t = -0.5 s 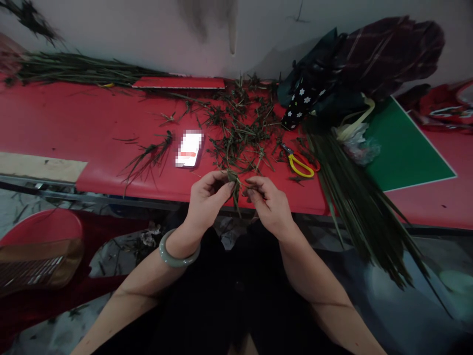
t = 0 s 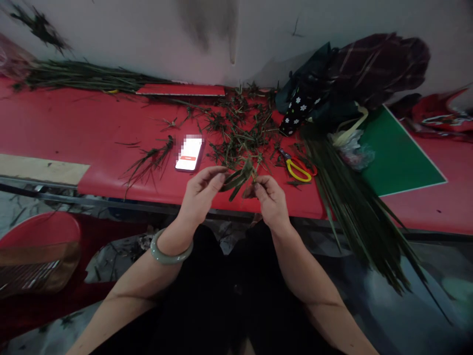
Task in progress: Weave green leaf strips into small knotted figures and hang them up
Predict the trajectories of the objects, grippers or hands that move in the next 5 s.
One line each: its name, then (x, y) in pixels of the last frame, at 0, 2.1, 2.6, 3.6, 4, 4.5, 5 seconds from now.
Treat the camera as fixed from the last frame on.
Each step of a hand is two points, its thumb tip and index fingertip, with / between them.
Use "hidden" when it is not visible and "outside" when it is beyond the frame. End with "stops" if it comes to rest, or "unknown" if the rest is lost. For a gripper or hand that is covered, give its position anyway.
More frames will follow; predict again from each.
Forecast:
woven leaf grasshopper: (242, 174) (246, 153) (252, 149) (290, 163) (309, 178) (260, 187) (277, 177)
small leaf knot on a long stem: hidden hidden (222, 147) (237, 212) (231, 222) (161, 197) (191, 182)
right hand: (255, 183)/(252, 184) (232, 176)/(232, 176) (237, 171)/(236, 171) (260, 197)/(263, 195) (263, 201)/(266, 198) (239, 212)/(239, 206) (248, 205)/(246, 204)

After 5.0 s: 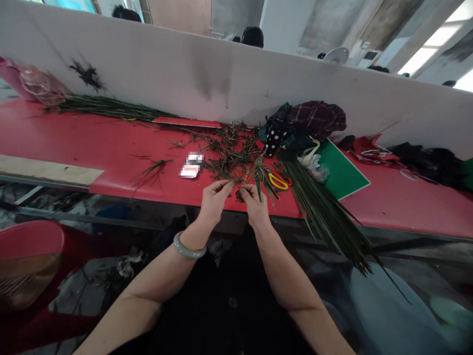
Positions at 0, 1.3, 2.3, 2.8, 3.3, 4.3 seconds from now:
woven leaf grasshopper: (259, 169) (259, 156) (250, 153) (256, 157) (244, 163) (258, 167)
small leaf knot on a long stem: (203, 168) (220, 171) (221, 165) (217, 166) (218, 165) (222, 167)
left hand: (235, 183)/(234, 183) (247, 181)/(246, 181) (240, 179)/(239, 180) (239, 179)/(239, 181) (240, 181)/(238, 185) (243, 181)/(243, 184)
right hand: (240, 188)/(239, 190) (247, 178)/(247, 177) (269, 165)/(260, 162) (266, 176)/(261, 170) (257, 209)/(252, 206) (243, 178)/(244, 179)

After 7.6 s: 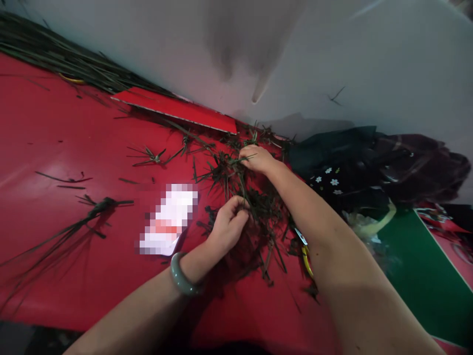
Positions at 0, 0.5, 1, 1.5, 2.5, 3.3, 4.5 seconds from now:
woven leaf grasshopper: (242, 164) (263, 189) (273, 239) (274, 279) (296, 339) outside outside
left hand: (247, 214)/(250, 212) (253, 208)/(254, 205) (274, 257)/(262, 249) (275, 299)/(259, 294) outside outside outside
right hand: (243, 162)/(240, 162) (274, 182)/(272, 179) (302, 268)/(299, 260) (301, 348)/(294, 331) outside outside outside

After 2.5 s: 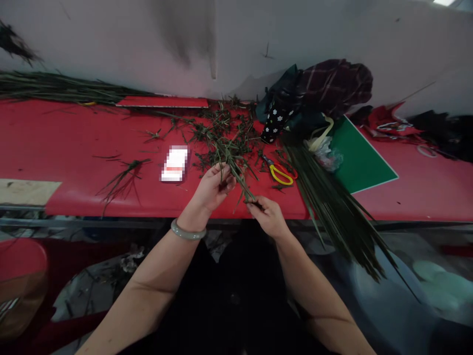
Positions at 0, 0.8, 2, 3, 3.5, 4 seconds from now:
woven leaf grasshopper: (232, 163) (238, 161) (236, 163) (238, 148) (254, 58) outside
left hand: (231, 167)/(226, 172) (237, 166)/(232, 168) (236, 160)/(236, 153) (226, 151)/(231, 151) (231, 150)/(234, 154) (239, 153)/(240, 161)
right hand: (248, 205)/(244, 203) (244, 202)/(244, 205) (243, 197)/(240, 195) (249, 181)/(248, 184) (251, 103)/(250, 106) (245, 22)/(243, 24)

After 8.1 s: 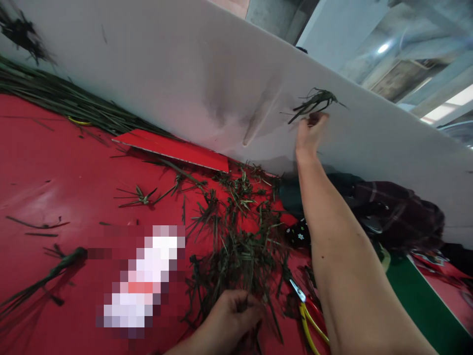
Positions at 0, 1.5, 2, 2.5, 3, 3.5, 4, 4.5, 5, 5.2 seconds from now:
knotted leaf figure with long strands: (65, 263) (65, 263) (65, 263) (65, 263) (61, 261) (70, 246) (11, 296) outside outside outside
left hand: (263, 307)/(259, 319) (264, 301)/(258, 312) (260, 324)/(263, 330) outside outside outside outside unknown
right hand: (306, 120)/(310, 113) (315, 119)/(337, 98) (279, 341)/(269, 324) outside outside outside outside outside unknown

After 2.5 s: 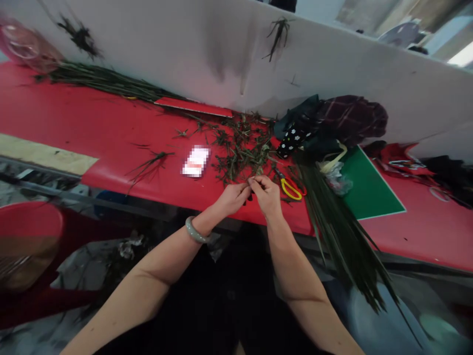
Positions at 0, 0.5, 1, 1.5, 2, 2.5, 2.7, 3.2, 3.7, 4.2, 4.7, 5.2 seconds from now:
small leaf knot on a long stem: (255, 166) (257, 175) (258, 175) (262, 181) (250, 189) (260, 182) (260, 185) (297, 194) (282, 201) (279, 204) (301, 190) (280, 141)
knotted leaf figure with long strands: (154, 161) (156, 160) (154, 161) (147, 164) (236, 202) (237, 210) (236, 211) (250, 193) (240, 203) (239, 205) (246, 179) (256, 155)
left hand: (252, 186)/(254, 197) (157, 168)/(156, 167) (141, 177)/(136, 172) (140, 167)/(142, 168) (231, 219)/(233, 220) (241, 231)/(245, 232) (238, 231)/(242, 232) (242, 219)/(241, 224) (245, 222)/(245, 229) (246, 217)/(243, 222) (246, 191)/(246, 191) (257, 158)/(257, 159)
right hand: (251, 182)/(249, 182) (262, 184)/(262, 184) (264, 185)/(263, 185) (268, 187)/(267, 186) (247, 194)/(238, 197) (242, 210)/(242, 198) (239, 215)/(239, 207) (260, 197)/(265, 193) (247, 208)/(247, 204) (248, 210)/(246, 206) (274, 191)/(271, 190) (262, 153)/(261, 154)

